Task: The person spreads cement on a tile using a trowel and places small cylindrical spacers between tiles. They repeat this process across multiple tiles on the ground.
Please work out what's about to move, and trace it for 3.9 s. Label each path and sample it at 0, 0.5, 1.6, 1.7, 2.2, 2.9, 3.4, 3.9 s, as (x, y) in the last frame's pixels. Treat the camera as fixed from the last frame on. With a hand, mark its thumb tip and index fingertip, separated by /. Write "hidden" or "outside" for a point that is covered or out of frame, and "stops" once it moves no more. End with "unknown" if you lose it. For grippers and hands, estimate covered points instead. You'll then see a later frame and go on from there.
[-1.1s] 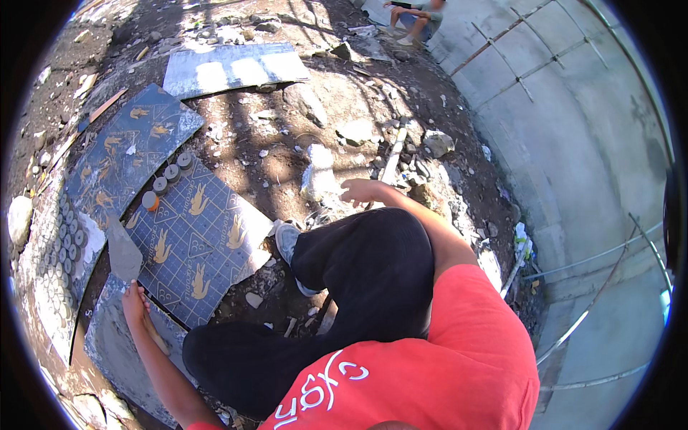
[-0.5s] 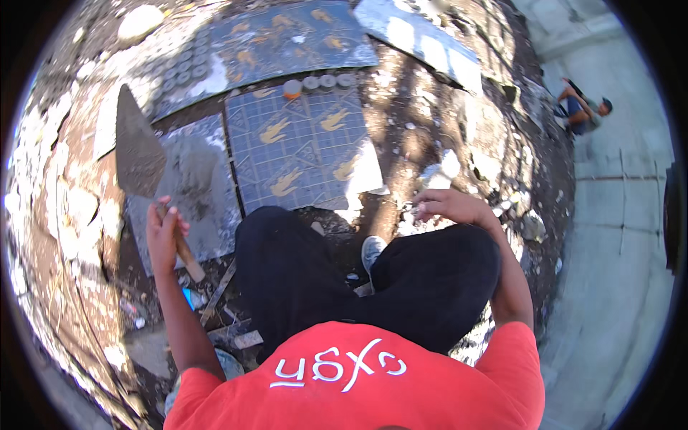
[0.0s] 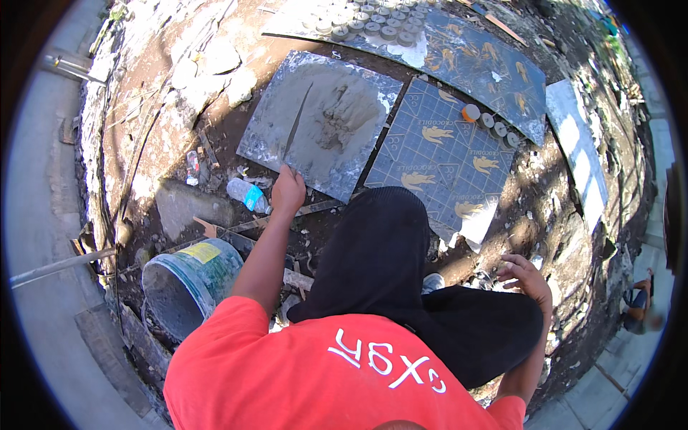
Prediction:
pointed steel trowel with wooden handle: (292, 135) (288, 114) (390, 122) (391, 116) (365, 110) (280, 110) (295, 97) (299, 112)
left hand: (298, 176)/(290, 176) (289, 141)/(281, 141) (390, 139)/(389, 150) (395, 126)/(397, 137) (368, 114)/(379, 119) (286, 129)/(283, 138) (281, 109)/(276, 108) (272, 136)/(273, 127)
right hand: (509, 264)/(503, 259) (511, 270)/(505, 263) (512, 272)/(507, 266) (513, 279)/(508, 273) (514, 282)/(509, 277) (513, 267)/(508, 261) (516, 295)/(511, 292) (517, 283)/(512, 279)

